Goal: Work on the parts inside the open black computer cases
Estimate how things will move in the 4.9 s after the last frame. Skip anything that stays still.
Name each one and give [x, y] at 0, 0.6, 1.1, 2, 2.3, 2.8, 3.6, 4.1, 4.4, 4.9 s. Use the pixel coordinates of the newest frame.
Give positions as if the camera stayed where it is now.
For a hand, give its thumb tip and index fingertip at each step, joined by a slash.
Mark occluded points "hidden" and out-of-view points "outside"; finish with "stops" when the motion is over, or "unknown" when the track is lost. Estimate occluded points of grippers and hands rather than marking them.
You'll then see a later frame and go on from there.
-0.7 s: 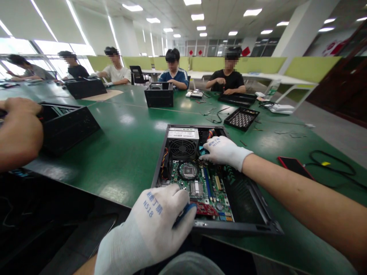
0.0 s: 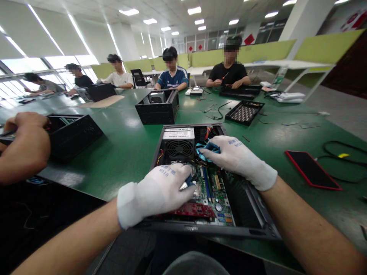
left hand: [192, 186]/[187, 180] [191, 177]/[194, 164] [188, 174]/[192, 167] stops

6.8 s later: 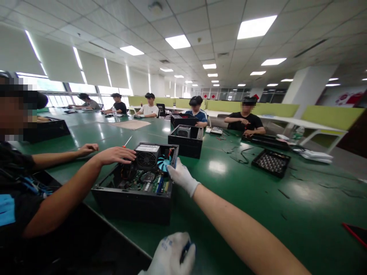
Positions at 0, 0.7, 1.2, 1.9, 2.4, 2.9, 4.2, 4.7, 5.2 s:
black computer case with green motherboard and red card: [139, 183] [104, 153] stops
black computer case with dark motherboard: [186, 141] [184, 141] [185, 146] [215, 186] [262, 232] [264, 239] [281, 257] stops
dark CPU cooler with yellow-green label: hidden hidden hidden [203, 177] [203, 177] [203, 177] [253, 198] [255, 199] [267, 206]
right hand: [168, 164]/[172, 159] [190, 146]/[191, 142] [190, 148]/[191, 144] [235, 213]/[238, 210] outside outside [257, 212]/[260, 210] [252, 198]/[257, 198] [269, 203]/[265, 203]

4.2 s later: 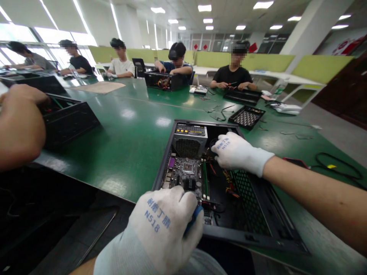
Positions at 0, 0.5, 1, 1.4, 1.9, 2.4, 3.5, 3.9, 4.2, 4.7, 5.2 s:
black computer case with dark motherboard: [218, 183] [218, 183] [218, 183] [218, 183] [218, 183] [218, 183] [218, 183] [211, 182] [208, 181] [135, 158] [92, 144]
dark CPU cooler with yellow-green label: [213, 147] [214, 146] [221, 150] hidden hidden hidden hidden hidden hidden hidden hidden
left hand: [195, 207]/[189, 217] [195, 207]/[188, 216] [197, 175]/[195, 165] [192, 174]/[194, 164] [189, 170]/[191, 165] [188, 171]/[190, 165] [188, 175]/[194, 164] [208, 162]/[202, 160] [214, 166]/[203, 170] unknown
right hand: [216, 157]/[219, 156] [212, 146]/[218, 146] [221, 147]/[220, 148] [222, 150]/[222, 149] stops

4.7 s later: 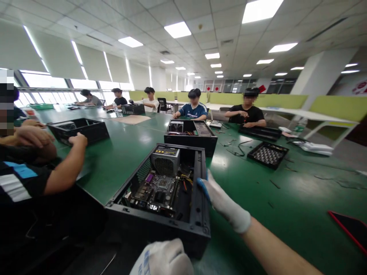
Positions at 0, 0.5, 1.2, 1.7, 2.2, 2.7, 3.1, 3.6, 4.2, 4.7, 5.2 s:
black computer case with dark motherboard: [156, 188] [121, 169] [103, 147] stops
large black computer case with blue motherboard: [190, 136] [190, 136] [189, 138] [190, 140] [197, 158] [226, 191] [240, 216] [238, 227] [238, 231] stops
black CPU cooler with white label: hidden hidden hidden hidden hidden [201, 191] [201, 191] [201, 191] [192, 192] [223, 179] [219, 174]

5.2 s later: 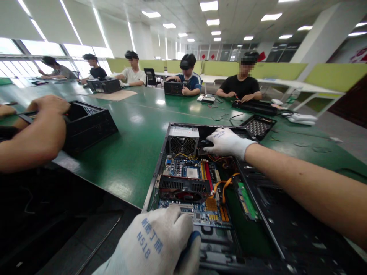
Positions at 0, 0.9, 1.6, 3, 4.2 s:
large black computer case with blue motherboard: [221, 195] [221, 195] [221, 195] [221, 195] [219, 183]
left hand: [192, 233]/[188, 244] [198, 174]/[193, 169] [192, 178]/[192, 169] [192, 178]/[192, 170] [207, 164]/[200, 163]
right hand: [204, 149]/[210, 144] [248, 157]/[239, 151] [243, 165]/[235, 156] [244, 165]/[235, 157] [266, 162]/[265, 148]

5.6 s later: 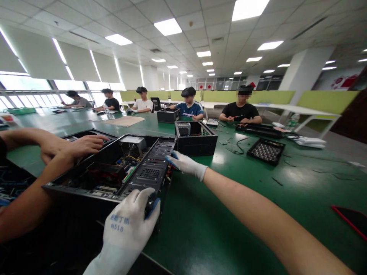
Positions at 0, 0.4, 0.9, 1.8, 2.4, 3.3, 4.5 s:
large black computer case with blue motherboard: [119, 174] [121, 174] [102, 154] stops
black computer case with dark motherboard and blue-label fan: [196, 138] [194, 139] [200, 149] [250, 212] [277, 256] stops
black CPU cooler with blue label: hidden hidden hidden [227, 196] [228, 216] [252, 208] [272, 213]
left hand: [153, 199]/[152, 190] [154, 198]/[154, 191] [166, 175]/[163, 168] [241, 274]/[225, 268] outside outside [217, 226]/[221, 210]
right hand: [166, 157]/[168, 154] [194, 143]/[196, 137] [199, 153]/[202, 149] outside [237, 238]/[237, 221] [259, 218]/[254, 215] [268, 221]/[261, 209]

